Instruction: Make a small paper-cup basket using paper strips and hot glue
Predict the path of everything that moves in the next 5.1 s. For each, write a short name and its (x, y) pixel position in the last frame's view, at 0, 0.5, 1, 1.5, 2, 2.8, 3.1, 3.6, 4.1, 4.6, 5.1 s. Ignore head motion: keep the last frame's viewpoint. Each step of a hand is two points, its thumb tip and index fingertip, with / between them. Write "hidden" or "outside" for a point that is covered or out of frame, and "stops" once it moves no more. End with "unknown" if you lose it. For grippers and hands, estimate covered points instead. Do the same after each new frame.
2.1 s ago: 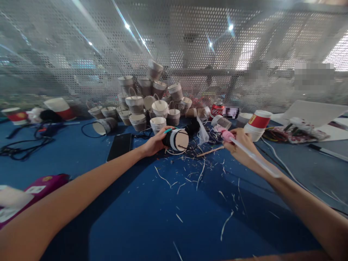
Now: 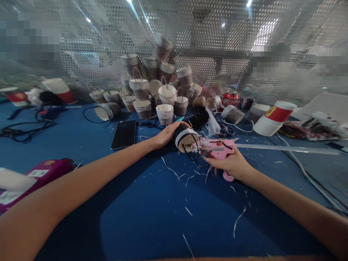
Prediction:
paper-cup basket with black wrap and handle: (186, 139) (187, 139) (186, 139) (186, 138) (186, 139) (186, 138) (186, 138) (185, 135) (183, 129) (187, 130) (194, 137)
pink hot glue gun: (220, 149) (220, 148) (221, 149) (222, 148) (221, 150) (222, 150) (222, 151) (226, 150) (247, 140) (251, 147) (251, 147)
left hand: (182, 120)/(190, 129) (182, 120)/(190, 129) (182, 120)/(190, 129) (182, 119)/(189, 129) (182, 119)/(190, 129) (182, 120)/(189, 128) (182, 119)/(189, 128) (179, 118)/(187, 125) (174, 116)/(180, 120) (178, 117)/(183, 121) (185, 123)/(190, 126)
right hand: (203, 158)/(205, 153) (204, 159)/(204, 155) (205, 158)/(206, 153) (204, 158)/(205, 153) (205, 160)/(206, 156) (205, 160)/(204, 158) (204, 158)/(202, 158) (213, 158)/(212, 156) (245, 147)/(258, 136) (204, 154)/(211, 146) (206, 151)/(213, 166)

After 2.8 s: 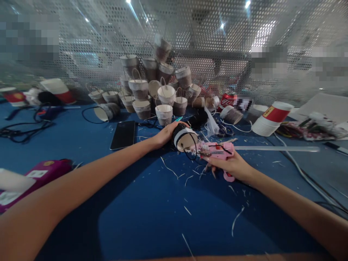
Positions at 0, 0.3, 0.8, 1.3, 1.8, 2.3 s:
paper-cup basket with black wrap and handle: (185, 138) (185, 138) (184, 136) (182, 130) (186, 130) (192, 138)
pink hot glue gun: (220, 150) (220, 151) (224, 149) (244, 140) (249, 147) (249, 147)
left hand: (181, 120)/(188, 129) (181, 119)/(188, 128) (178, 119)/(186, 126) (172, 116)/(179, 120) (177, 117)/(182, 121) (184, 123)/(189, 127)
right hand: (203, 160)/(203, 158) (203, 158)/(201, 158) (212, 157)/(211, 156) (243, 147)/(256, 136) (203, 154)/(210, 146) (205, 151)/(212, 165)

